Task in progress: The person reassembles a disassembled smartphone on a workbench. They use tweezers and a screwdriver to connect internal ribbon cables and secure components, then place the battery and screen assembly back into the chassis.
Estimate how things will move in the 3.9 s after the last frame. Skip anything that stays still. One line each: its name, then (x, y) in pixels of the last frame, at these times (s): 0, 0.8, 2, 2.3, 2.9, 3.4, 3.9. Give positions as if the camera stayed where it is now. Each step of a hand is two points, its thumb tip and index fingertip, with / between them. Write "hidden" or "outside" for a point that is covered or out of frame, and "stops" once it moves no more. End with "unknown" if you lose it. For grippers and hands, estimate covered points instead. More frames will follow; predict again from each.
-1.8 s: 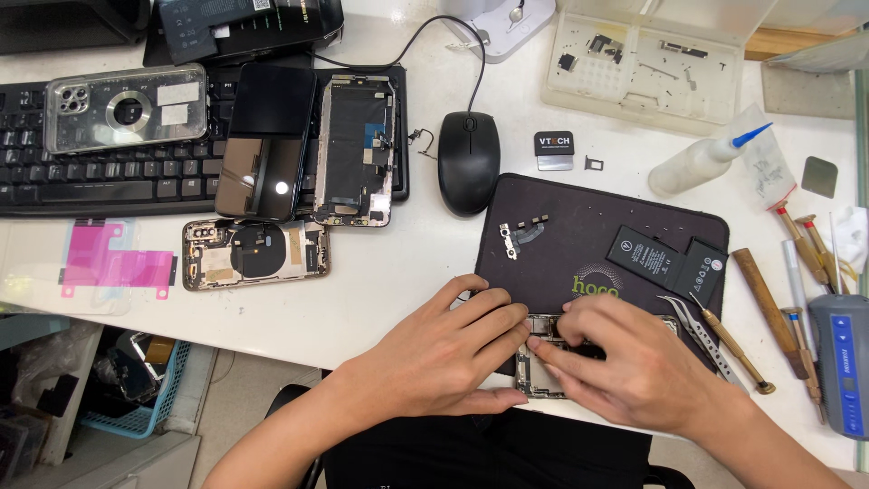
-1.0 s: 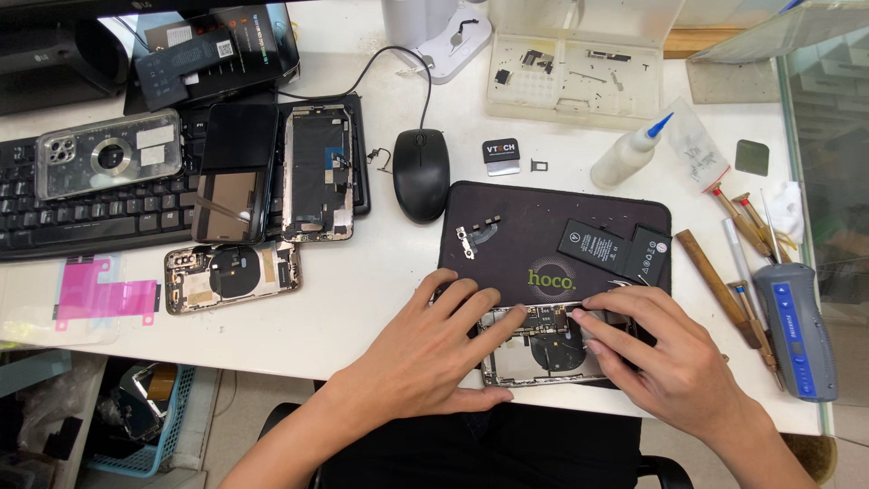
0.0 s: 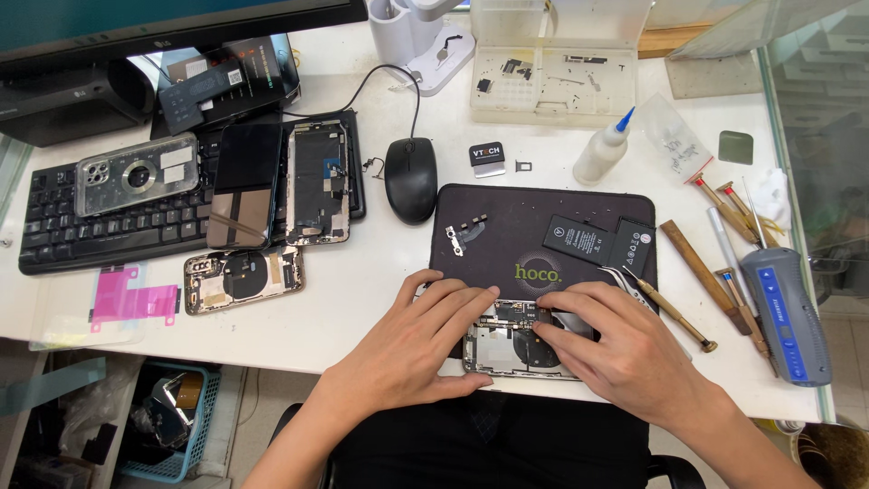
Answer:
open silver phone chassis: (532, 340) (537, 332) (531, 329) (532, 326) (533, 328) (533, 327) (545, 321)
small black flex cable: hidden hidden (413, 280) (399, 260) (446, 297) (448, 317) (468, 333)
left hand: (487, 385)/(490, 291) (489, 380)/(480, 291) (408, 295)/(403, 284) (394, 272)/(392, 261) (434, 303)/(449, 312) (435, 320)/(450, 336) (444, 325)/(456, 351)
right hand: (555, 349)/(538, 325) (544, 383)/(541, 302) (540, 372)/(543, 297) (540, 368)/(543, 292) (542, 372)/(545, 294) (543, 371)/(546, 291) (489, 361)/(478, 330)

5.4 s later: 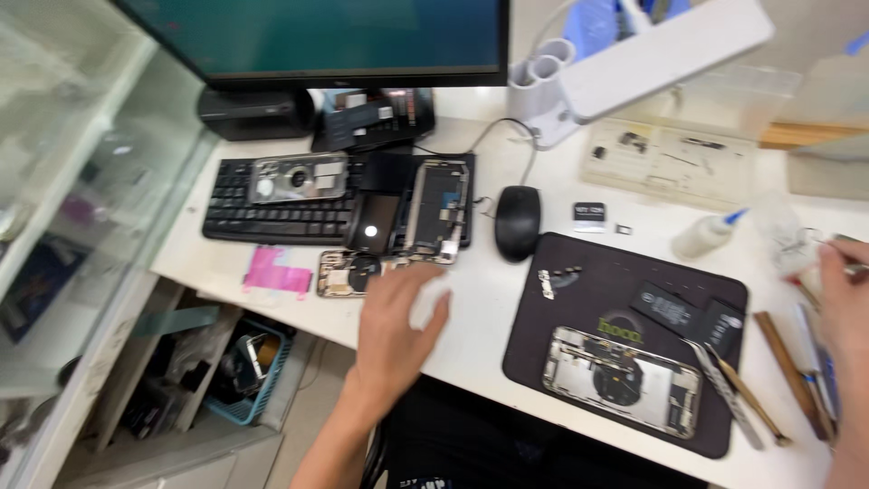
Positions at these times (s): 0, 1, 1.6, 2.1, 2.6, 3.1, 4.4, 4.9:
phone screen assembly: (439, 209) (442, 211) (461, 319) (507, 380) (669, 350) (667, 357) (676, 366) (675, 365)
black L-shaped battery: (687, 316) (687, 316) (687, 316) (701, 328) stops
curved metal tweezers: (726, 391) (726, 391) (756, 399) hidden hidden hidden (805, 421) (805, 421)
slim brass screwdriver: (751, 399) (751, 399) (773, 422) hidden hidden hidden (820, 420) (820, 420)
left hand: (444, 295)/(438, 272) (463, 256)/(402, 203) (432, 379)/(369, 272) (454, 418)/(449, 314) (616, 365)/(669, 290) (615, 357)/(620, 336) (625, 374)/(636, 351) (622, 374)/(630, 351)
right hand: (792, 260)/(802, 266) (860, 294)/(862, 284) (742, 398)/(746, 373) (718, 356)/(729, 317) (693, 361)/(694, 323) (713, 394)/(715, 377) (630, 415)/(619, 384) (632, 416)/(617, 384)

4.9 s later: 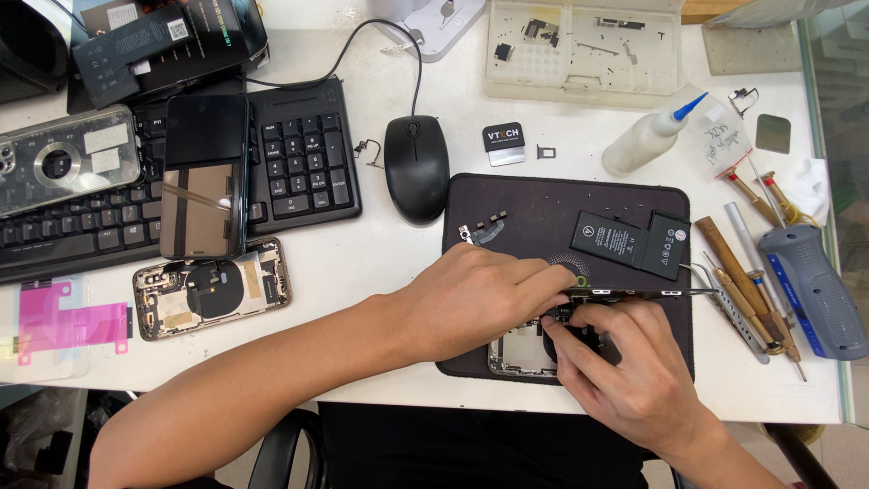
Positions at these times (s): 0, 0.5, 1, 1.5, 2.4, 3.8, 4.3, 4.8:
phone screen assembly: (611, 293) (612, 292) (612, 290) (612, 298) (617, 310) stops
left hand: (553, 314)/(557, 285) (554, 312)/(561, 285) (551, 310)/(559, 282) (541, 313)/(559, 285) (530, 313)/(558, 295) stops
right hand: (567, 350)/(548, 323) (566, 347)/(550, 322) (566, 348)/(550, 318) (554, 347)/(548, 329) (598, 355)/(590, 330) (599, 364)/(590, 328) stops

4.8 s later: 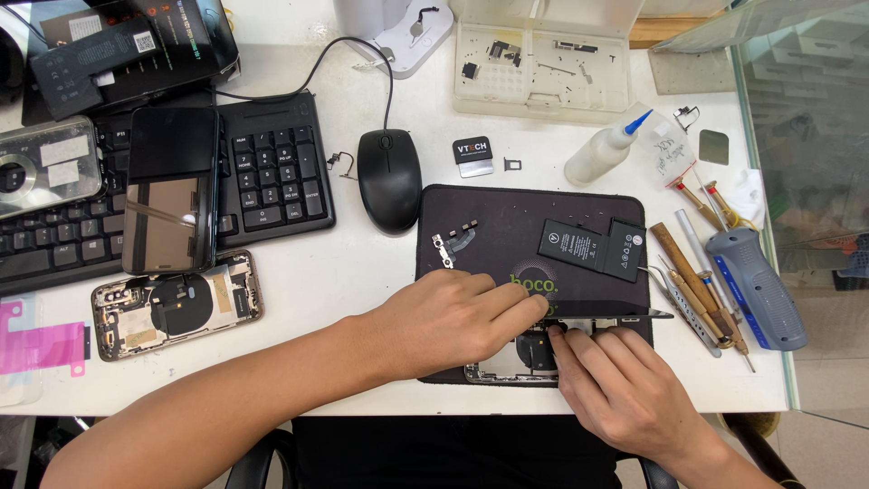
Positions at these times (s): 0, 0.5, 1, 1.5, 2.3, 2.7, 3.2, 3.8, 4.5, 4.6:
left hand: (500, 321)/(533, 298) (501, 321)/(530, 298) (491, 332)/(534, 293) (491, 325)/(541, 286) (489, 329)/(542, 291) (491, 329)/(545, 291) (491, 327)/(546, 286) (485, 324)/(541, 284) stops
right hand: (565, 368)/(559, 330) (571, 371)/(559, 334) (531, 345)/(532, 329) (511, 338)/(515, 330) (508, 340)/(513, 332) (507, 352)/(503, 337) (513, 354)/(503, 333) (512, 349)/(505, 332) (518, 353)/(508, 331) (507, 349)/(504, 332)

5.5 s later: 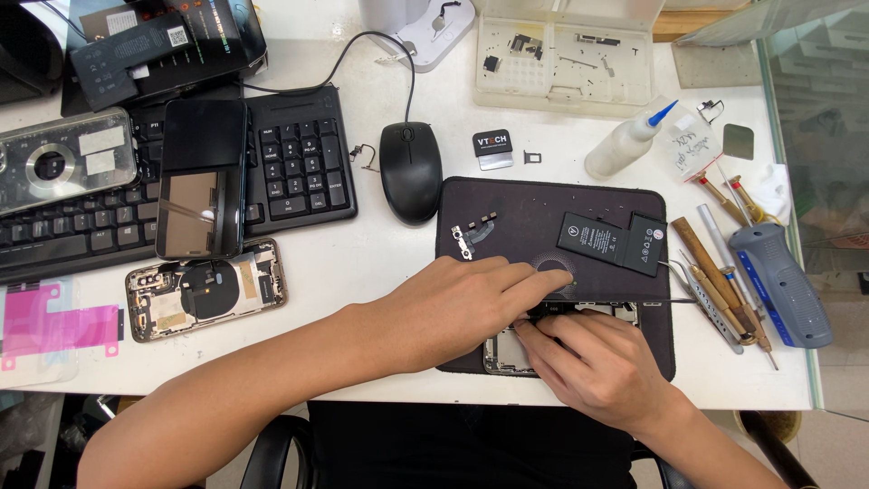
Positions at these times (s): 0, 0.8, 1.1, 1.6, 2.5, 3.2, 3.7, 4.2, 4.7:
phone screen assembly: (602, 302) (602, 301) (596, 305) (591, 314) (591, 314) (573, 330) (577, 335) stops
black L-shaped battery: (612, 242) (612, 242) (612, 242) (612, 242) (624, 240) (607, 239) (621, 228) (639, 215) hidden
left hand: (504, 316)/(560, 271) (503, 317)/(558, 277) (505, 329)/(551, 283) (498, 334)/(559, 281) (501, 329)/(559, 279) (516, 359)/(549, 310) (519, 363)/(549, 312) (527, 358)/(558, 310) (517, 367)/(557, 316)
right hand: (529, 342)/(521, 324) (533, 347)/(527, 331) (523, 350)/(521, 333) (698, 344)/(705, 322) (661, 284)/(672, 203) (620, 274)/(630, 194) (521, 252)/(513, 237) (484, 240)/(478, 231) (517, 234)/(517, 221)

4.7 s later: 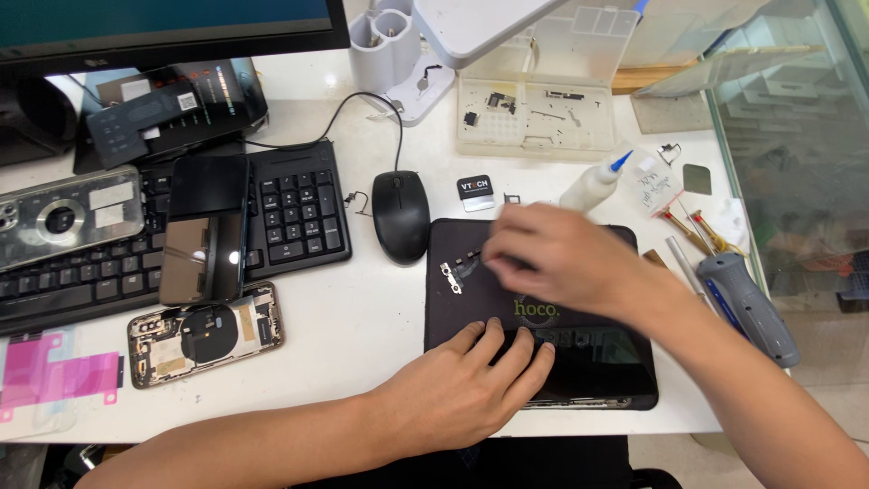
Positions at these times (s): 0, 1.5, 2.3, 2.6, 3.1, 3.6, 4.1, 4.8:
phone screen assembly: (563, 363) (571, 347) (571, 340) (571, 341) (573, 342) (574, 342) (569, 346) (522, 348)
black L-shaped battery: hidden (621, 282) (550, 391) (551, 383) (525, 387) (519, 389) (520, 394) hidden
open silver phone chassis: (570, 402) (570, 402) (570, 402) (570, 402) (570, 402) (570, 402) (570, 402) (564, 433)
left hand: (506, 396)/(541, 345) (524, 378)/(523, 336) (525, 368)/(522, 334) (526, 370)/(523, 336) (526, 371)/(523, 337) (531, 375)/(526, 339) (528, 388)/(524, 338) (499, 394)/(506, 301)
right hand: (500, 269)/(499, 257) (636, 315)/(662, 244) (572, 419)/(588, 356) (572, 406)/(579, 360) (544, 392)/(536, 364) (547, 387)/(542, 370) (550, 393)/(547, 374) (529, 386)/(509, 299)

